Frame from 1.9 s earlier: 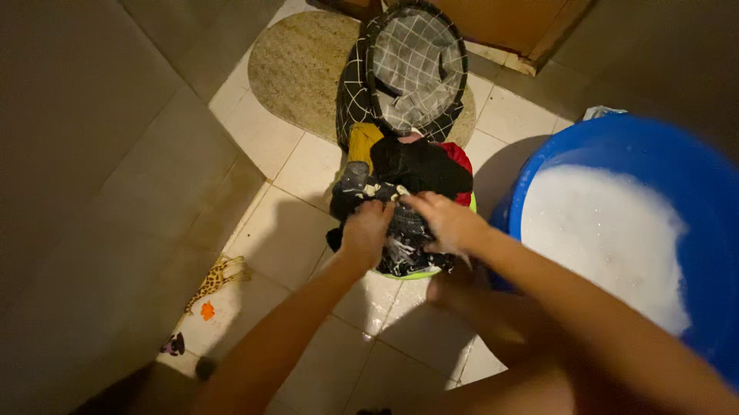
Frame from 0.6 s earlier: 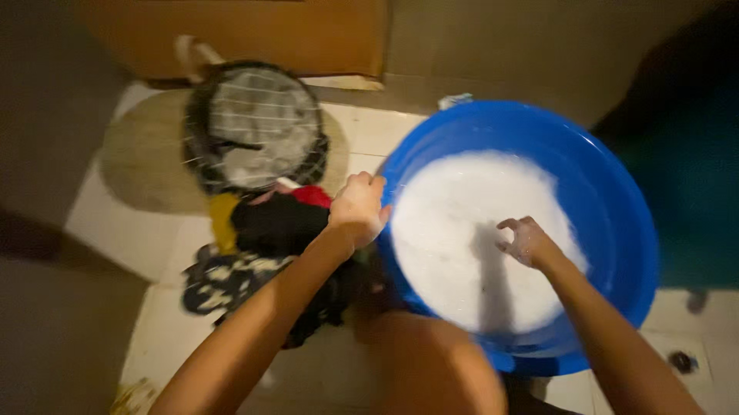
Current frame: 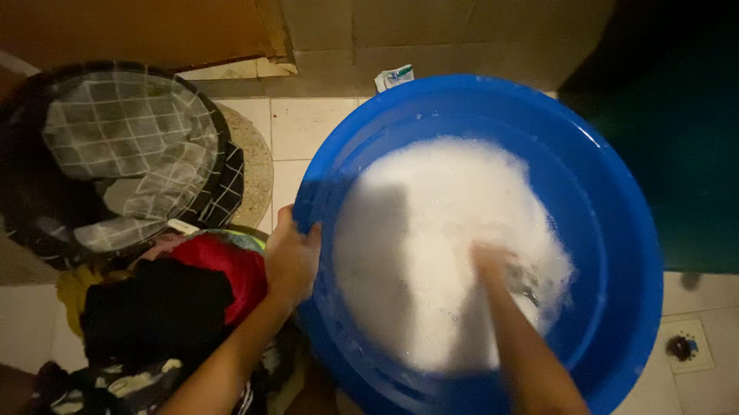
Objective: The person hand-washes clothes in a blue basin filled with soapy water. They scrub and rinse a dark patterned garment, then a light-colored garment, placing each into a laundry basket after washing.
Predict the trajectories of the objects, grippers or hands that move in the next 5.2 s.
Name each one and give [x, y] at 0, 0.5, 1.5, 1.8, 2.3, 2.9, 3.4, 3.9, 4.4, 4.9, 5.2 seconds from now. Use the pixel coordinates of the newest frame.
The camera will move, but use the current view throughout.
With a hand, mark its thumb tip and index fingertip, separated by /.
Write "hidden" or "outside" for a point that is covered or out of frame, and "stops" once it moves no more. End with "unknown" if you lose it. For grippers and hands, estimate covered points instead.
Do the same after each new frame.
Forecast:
light peach garment: hidden hidden [520, 261] [531, 272] [558, 338] [516, 253] [542, 316] [574, 374] [610, 319] [531, 381] [529, 322]
left hand: [316, 226]/[301, 216] [322, 223]/[308, 213] [516, 222]/[502, 214] [528, 200]/[526, 200] [523, 284]/[534, 279] [446, 135]/[462, 131] [532, 251]/[540, 220] [599, 284]/[575, 267] [524, 202]/[514, 217] [577, 281]/[577, 318] [564, 241]/[568, 286]
right hand: [470, 251]/[482, 243] [463, 270]/[469, 265] [634, 215]/[608, 189] [636, 250]/[616, 222] [728, 303]/[727, 262] [613, 312]/[613, 302] [601, 266]/[611, 262] [610, 328]/[590, 299] outside [555, 233]/[550, 230] [462, 324]/[459, 309]

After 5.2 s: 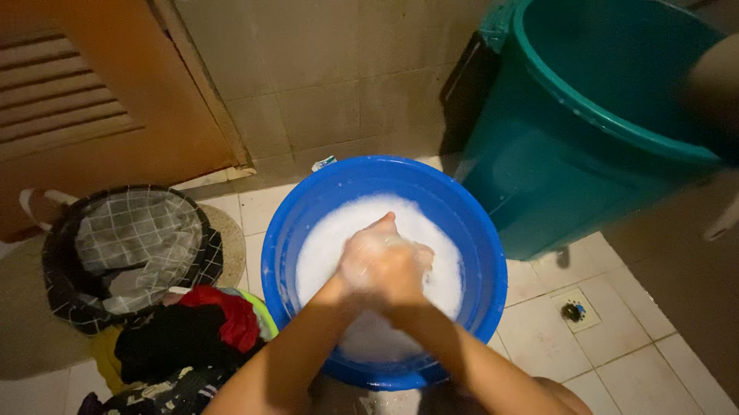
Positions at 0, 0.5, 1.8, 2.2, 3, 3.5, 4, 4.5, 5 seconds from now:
light peach garment: [387, 259] [390, 288] [387, 289] [376, 290] [395, 281] [379, 271] [376, 257] [393, 297] [398, 285]
left hand: [395, 218]/[402, 239] [375, 201]/[384, 231] [384, 199]/[396, 212] [387, 208]/[397, 227] [393, 217]/[405, 231] [379, 211]/[377, 220] [349, 196]/[356, 199] [395, 225]/[409, 229] [403, 220]/[413, 232]
right hand: [353, 266]/[351, 261] [399, 234]/[397, 241] [394, 220]/[400, 229] [370, 225]/[372, 221] [415, 190]/[423, 198] [394, 251]/[393, 246] [432, 191]/[412, 192] [391, 200]/[402, 204] [390, 205]/[404, 212]

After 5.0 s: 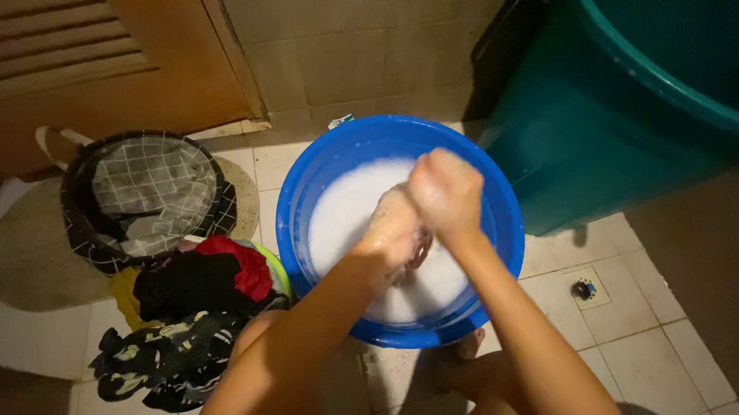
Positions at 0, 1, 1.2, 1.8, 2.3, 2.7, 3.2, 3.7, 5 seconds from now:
light peach garment: [416, 248] [419, 250] [409, 274] [415, 228] [390, 210] [378, 208] [372, 211] [352, 206] [390, 236]
left hand: [426, 181]/[435, 195] [433, 158]/[458, 183] [427, 176]/[441, 205] [399, 147]/[437, 145] [394, 139]/[409, 129] [372, 131]/[375, 120] [375, 142]/[385, 139] [313, 110]/[324, 97] [398, 156]/[391, 157]
right hand: [414, 163]/[428, 172] [448, 145]/[450, 159] [397, 186]/[400, 187] [438, 174]/[444, 178] [401, 214]/[407, 195] [377, 245]/[372, 220] [380, 235]/[375, 193] [375, 264]/[364, 205] [426, 213]/[410, 212]

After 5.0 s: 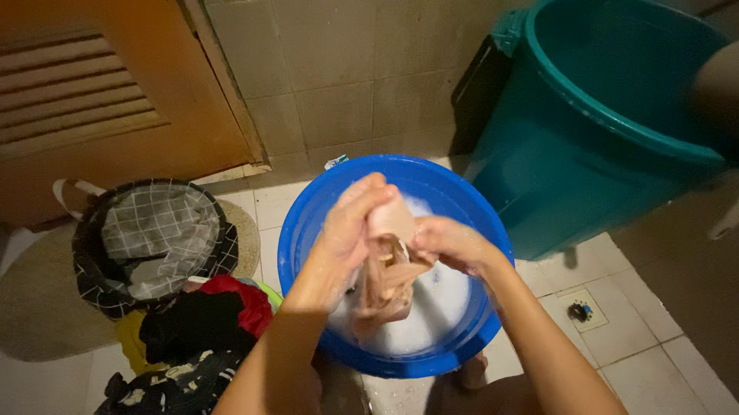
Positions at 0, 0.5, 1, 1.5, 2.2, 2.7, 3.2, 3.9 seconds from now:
light peach garment: [387, 263] [391, 284] [401, 295] [410, 269] [392, 265] [396, 261] [403, 266] [399, 253]
left hand: [390, 191]/[383, 192] [387, 202]/[400, 213] [401, 212]/[419, 208] [409, 205]/[425, 218] [375, 183]/[379, 189] [378, 202]/[392, 204] [392, 195]/[397, 211] [392, 193]/[399, 204]
right hand: [420, 241]/[405, 241] [373, 236]/[378, 237] [398, 207]/[403, 215] [422, 186]/[430, 199] [415, 242]/[414, 245] [382, 219]/[382, 220] [426, 190]/[433, 205] [433, 202]/[431, 207]

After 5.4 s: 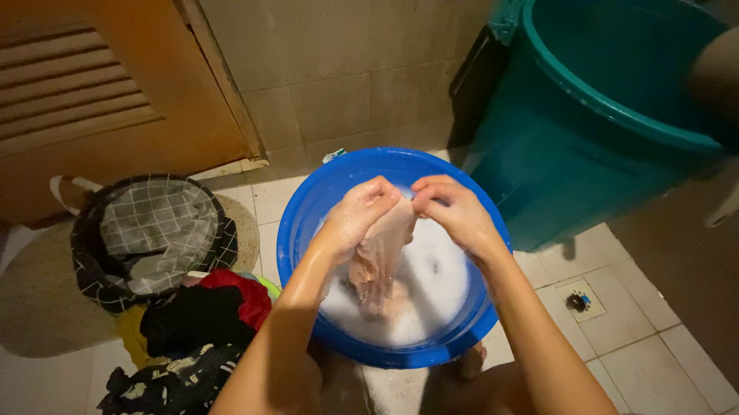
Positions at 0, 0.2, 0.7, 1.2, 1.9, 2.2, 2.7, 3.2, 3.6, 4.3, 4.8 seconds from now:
light peach garment: [382, 254] [382, 253] [380, 256] [381, 256] [380, 268] [382, 269] [380, 277] [381, 276] [383, 277] [386, 259] [384, 266]
left hand: [397, 193]/[396, 203] [395, 194]/[394, 206] [398, 201]/[397, 209] [398, 208]/[393, 216] [407, 222]/[400, 226] [407, 227]/[401, 229] [409, 233]/[404, 235] [406, 234]/[399, 232] [408, 235]/[401, 235] [399, 217]/[395, 220] [391, 229]/[388, 231]
right hand: [419, 203]/[417, 206] [426, 199]/[421, 210] [411, 206]/[417, 202] [411, 209]/[416, 202] [411, 208]/[418, 203] [413, 204]/[417, 202] [417, 216]/[421, 208] [410, 208]/[418, 200] [415, 210]/[421, 203] [441, 198]/[445, 199] [463, 170]/[457, 176]

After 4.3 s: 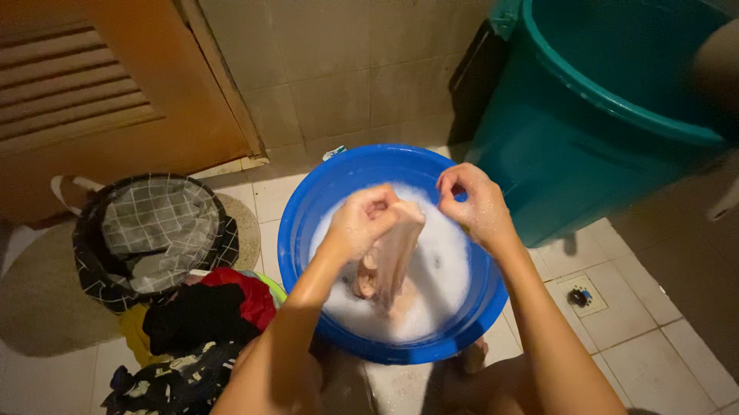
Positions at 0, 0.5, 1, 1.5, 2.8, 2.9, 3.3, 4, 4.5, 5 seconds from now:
light peach garment: [388, 256] [386, 263] [380, 263] [382, 265] [383, 269] [393, 276] [405, 284] [397, 264] [440, 221] [488, 215]
left hand: [400, 214]/[396, 217] [393, 226]/[390, 228] [385, 221]/[383, 224] [394, 226]/[393, 231] [411, 214]/[408, 215] [430, 217]/[429, 209] [456, 226]/[455, 227] [416, 195]/[414, 191] [439, 162]/[445, 160] [477, 154]/[495, 158]
right hand: [442, 195]/[447, 196] [465, 166]/[459, 173] [421, 203]/[426, 211] [444, 175]/[443, 193] [496, 197]/[469, 215] [498, 195]/[458, 217] [486, 201]/[440, 219] [550, 198]/[546, 198] [643, 210]/[634, 212] [637, 189]/[626, 188]

